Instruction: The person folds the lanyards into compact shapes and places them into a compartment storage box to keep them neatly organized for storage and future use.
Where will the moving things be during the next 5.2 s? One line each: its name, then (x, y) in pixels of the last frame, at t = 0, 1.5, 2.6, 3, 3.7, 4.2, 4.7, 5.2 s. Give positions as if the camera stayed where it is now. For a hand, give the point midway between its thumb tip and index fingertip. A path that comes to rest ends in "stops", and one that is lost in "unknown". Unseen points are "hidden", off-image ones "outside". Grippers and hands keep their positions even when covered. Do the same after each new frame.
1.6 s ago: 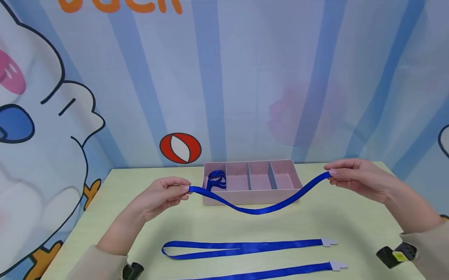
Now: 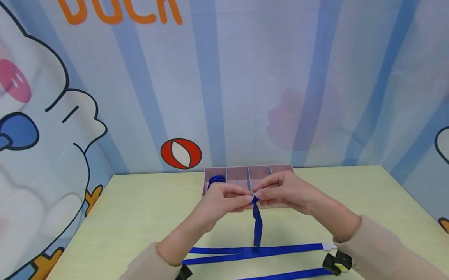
blue lanyard with white clip: (257, 223) (257, 212) (249, 202) (246, 201) (246, 191) (246, 190) (248, 195) (253, 198)
left hand: (250, 192) (244, 185) (214, 186) (213, 184) (210, 183) (210, 184) (215, 188) (223, 190)
right hand: (252, 189) (251, 199) (278, 208) (272, 203) (281, 188) (280, 185) (281, 189) (284, 192)

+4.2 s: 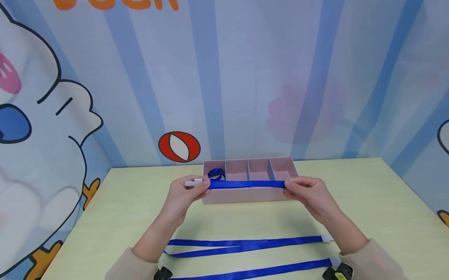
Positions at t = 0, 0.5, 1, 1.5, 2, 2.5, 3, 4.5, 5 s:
blue lanyard with white clip: (246, 184) (248, 189) (253, 193) (252, 197) (255, 200) (254, 203) (257, 201) (260, 192) (266, 190)
left hand: (209, 178) (214, 183) (223, 185) (232, 184) (245, 187) (253, 190) (252, 189) stops
right hand: (279, 179) (280, 183) (284, 187) (277, 186) (265, 188) (259, 189) (259, 191) (270, 194) (276, 178)

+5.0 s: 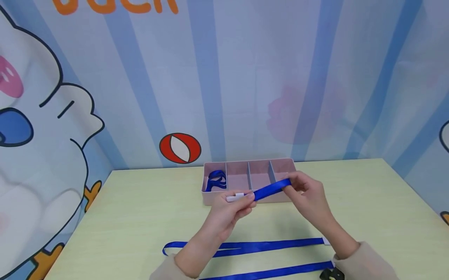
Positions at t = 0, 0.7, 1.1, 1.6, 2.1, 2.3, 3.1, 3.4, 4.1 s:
blue lanyard with white clip: (267, 191) (260, 197) stops
left hand: (250, 189) (241, 190) (243, 189) (243, 188) (248, 190) (249, 190) (257, 191) (259, 193) (260, 193)
right hand: (277, 179) (272, 195) (273, 191) (271, 186) (275, 191) (274, 190) (263, 195) (261, 193) (263, 191)

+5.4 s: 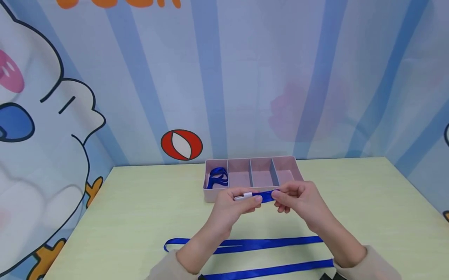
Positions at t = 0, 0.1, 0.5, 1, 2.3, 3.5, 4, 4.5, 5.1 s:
blue lanyard with white clip: (262, 197) (263, 197) (262, 201) (262, 202) (253, 186) (240, 170) (243, 169) (244, 175) (245, 175)
left hand: (256, 190) (257, 190) (257, 195) (258, 198) (248, 184) (238, 170) stops
right hand: (268, 190) (268, 191) (267, 195) (267, 196) (288, 168) stops

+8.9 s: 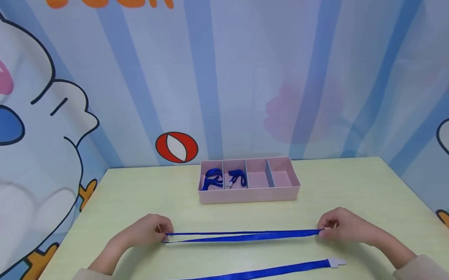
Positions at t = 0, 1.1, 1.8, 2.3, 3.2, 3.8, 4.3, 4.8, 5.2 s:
blue lanyard with white clip: (246, 236) (247, 208) (251, 201) (253, 200) (254, 200) (255, 196) (254, 202) (257, 211) (256, 220)
left hand: (175, 229) (171, 199) (177, 198) (177, 199) (178, 204) (181, 199) (191, 191) (217, 188) (238, 188)
right hand: (311, 225) (320, 198) (325, 192) (326, 191) (328, 187) (328, 183) (320, 176) (300, 178) (281, 184)

